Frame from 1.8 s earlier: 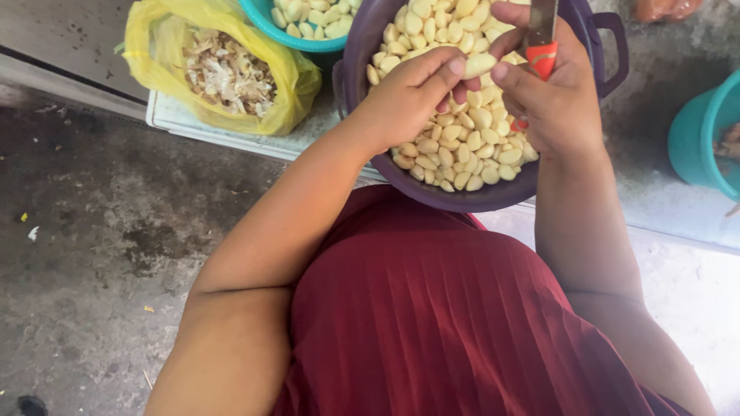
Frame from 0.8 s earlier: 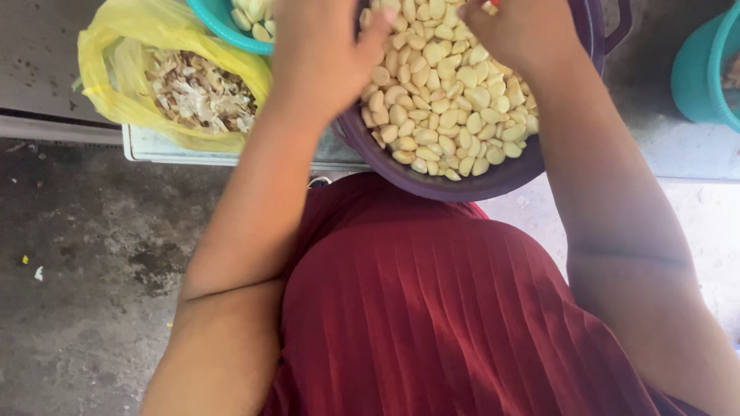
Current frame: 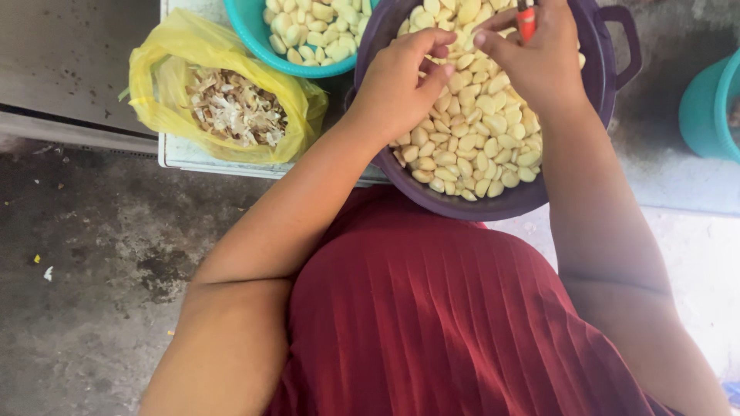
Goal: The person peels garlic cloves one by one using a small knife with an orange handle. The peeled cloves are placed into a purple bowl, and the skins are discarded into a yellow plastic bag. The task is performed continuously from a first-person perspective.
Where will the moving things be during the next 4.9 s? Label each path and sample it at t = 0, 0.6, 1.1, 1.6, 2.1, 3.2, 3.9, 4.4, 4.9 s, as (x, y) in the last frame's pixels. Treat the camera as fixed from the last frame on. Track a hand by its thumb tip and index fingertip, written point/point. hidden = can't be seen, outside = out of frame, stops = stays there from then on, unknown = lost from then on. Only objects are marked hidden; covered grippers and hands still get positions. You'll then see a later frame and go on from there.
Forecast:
small knife with orange handle: (526, 14) (387, 78) (288, 133) (202, 159) (140, 156) (176, 139) (178, 130) (178, 125) (200, 125)
garlic clove: hidden (369, 99) (278, 118) (195, 140) (169, 134) (179, 118) (182, 113) (185, 108) (193, 106)
left hand: (452, 69)/(454, 36) (368, 105)/(361, 86) (283, 137)/(263, 122) (201, 158)/(187, 140) (168, 147)/(157, 133) (166, 128)/(169, 103) (174, 127)/(170, 101) (177, 124)/(174, 99) (179, 118)/(179, 95)
right hand: (474, 36)/outside (395, 93)/(367, 42) (313, 141)/(269, 104) (231, 162)/(179, 135) (165, 168)/(123, 140) (189, 154)/(166, 111) (189, 144)/(168, 105) (192, 144)/(170, 101) (213, 141)/(190, 100)

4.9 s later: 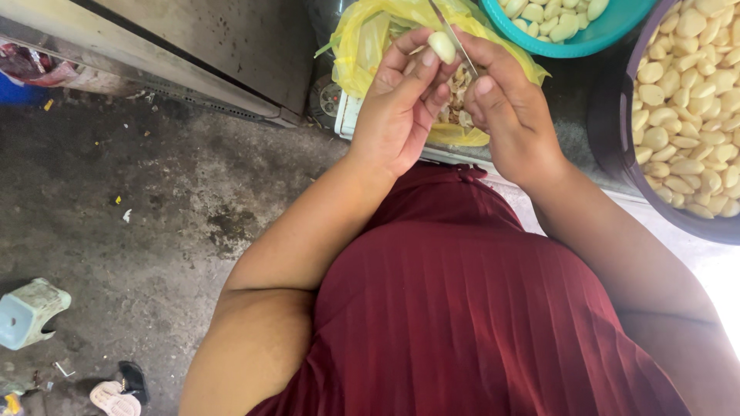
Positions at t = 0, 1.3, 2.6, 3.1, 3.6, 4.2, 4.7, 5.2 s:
small knife with orange handle: (468, 64) (467, 79) hidden (486, 76) (481, 75) (488, 65) (492, 79) (496, 95)
garlic clove: (442, 46) (446, 54) (454, 55) (457, 58) (453, 58) (409, 32) hidden hidden
left hand: (426, 57)/(427, 33) (441, 75)/(435, 36) (442, 62)/(450, 37) (446, 69)/(449, 41) (449, 71)/(450, 38) (402, 35)/(399, 24) unknown
right hand: (482, 81)/(461, 36) (477, 93)/(467, 53) (492, 90)/(474, 55) (495, 85)/(472, 51) (499, 85)/(474, 61) (501, 77)/(478, 59) (477, 108)/(475, 70) (498, 116)/(513, 72)

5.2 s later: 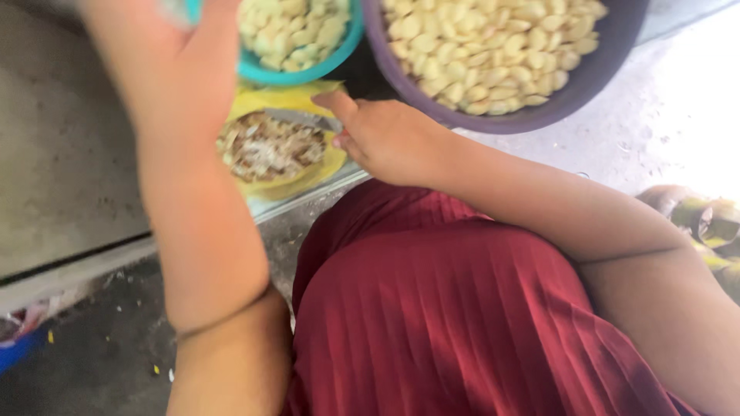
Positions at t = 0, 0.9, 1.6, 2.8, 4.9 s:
small knife with orange handle: (324, 122) outside outside (488, 82) outside
left hand: (217, 7)/outside outside outside (456, 93)/(451, 63) unknown
right hand: (338, 138)/(324, 94) outside outside (511, 81)/(478, 55) (591, 13)/outside

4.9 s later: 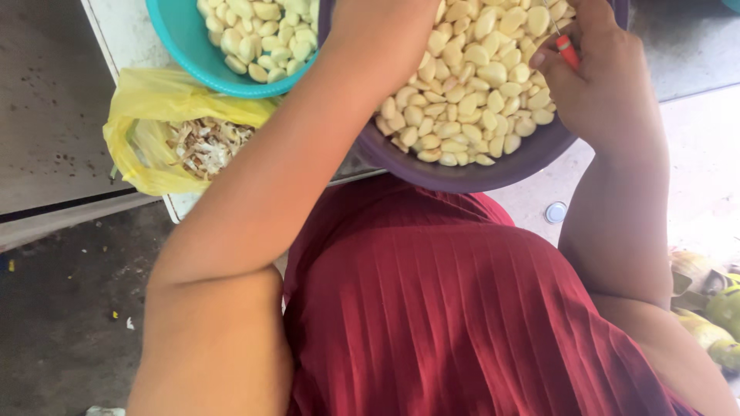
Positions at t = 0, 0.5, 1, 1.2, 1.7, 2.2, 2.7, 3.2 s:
small knife with orange handle: (560, 37) (525, 38) (471, 90) (467, 94) (467, 96) (473, 119) (472, 116) (467, 136)
garlic clove: hidden (452, 34) (440, 62) (437, 67) (444, 81) (451, 96) (455, 100) (445, 108)
right hand: (547, 58)/outside (530, 69)/(534, 21) (477, 110)/(462, 48) (477, 111)/(457, 53) (472, 113)/(470, 71) (478, 131)/(471, 83) (479, 130)/(475, 81) (470, 147)/(472, 93)

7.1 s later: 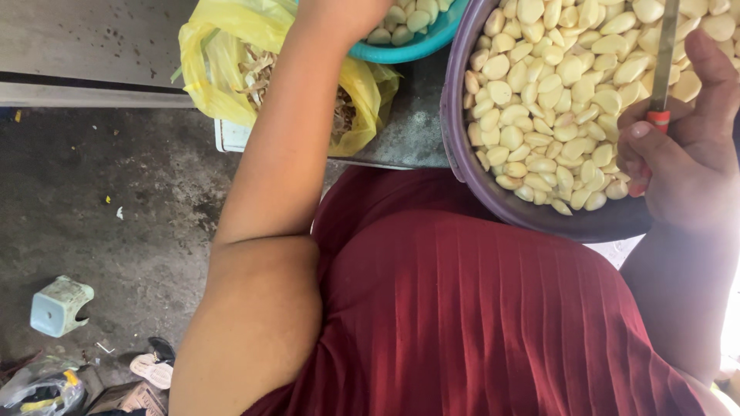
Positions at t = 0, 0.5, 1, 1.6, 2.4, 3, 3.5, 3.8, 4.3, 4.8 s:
small knife with orange handle: (659, 106) (640, 96) (641, 94) (628, 97) (623, 86) (642, 92) (640, 93) (627, 85) (616, 92) (579, 86)
garlic clove: hidden hidden hidden (572, 19) (626, 38) (625, 45) (615, 53) (604, 61) (578, 69) (543, 72)
right hand: (638, 136)/(695, 63) (620, 125)/(673, 51) (618, 115)/(663, 59) (606, 115)/(651, 52) (620, 112)/(667, 41) (640, 119)/(648, 58) (639, 129)/(646, 63) (626, 123)/(630, 68) (620, 118)/(618, 59) (599, 106)/(572, 65)

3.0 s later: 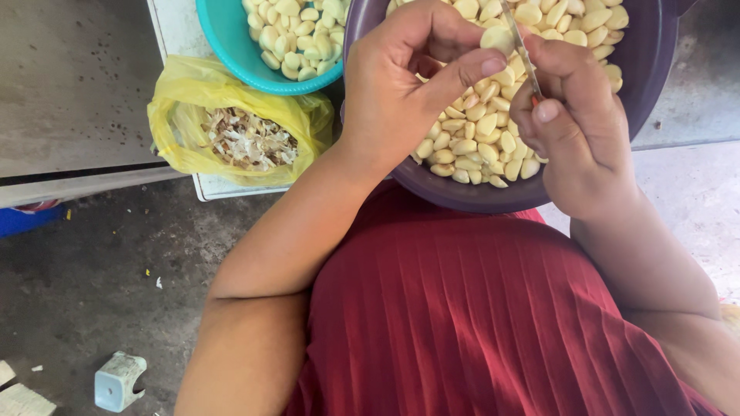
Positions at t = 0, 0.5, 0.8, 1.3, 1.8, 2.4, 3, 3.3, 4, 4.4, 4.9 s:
small knife with orange handle: (532, 79) (528, 80) (519, 74) (513, 83) (487, 81) (426, 129) (436, 111) (417, 133) (435, 99) (445, 91) (435, 109)
garlic clove: (497, 42) (492, 50) (488, 58) (475, 69) (449, 77) (397, 112) (386, 109) (382, 111) (392, 114) (387, 108) (339, 112)
left hand: (494, 61)/(477, 51) (488, 75)/(481, 45) (482, 80)/(475, 53) (470, 84)/(466, 54) (440, 93)/(439, 63) (385, 126)/(385, 98) (384, 122)/(378, 84) (381, 125)/(366, 101) (391, 129)/(379, 98) (381, 123)/(366, 88) (339, 126)/(323, 102)
right hand: (539, 104)/(527, 45) (540, 114)/(523, 52) (532, 109)/(516, 58) (526, 105)/(503, 52) (511, 95)/(475, 63) (448, 144)/(408, 101) (450, 121)/(421, 85) (435, 146)/(409, 97) (457, 117)/(427, 92) (460, 107)/(423, 75) (434, 105)/(425, 87)

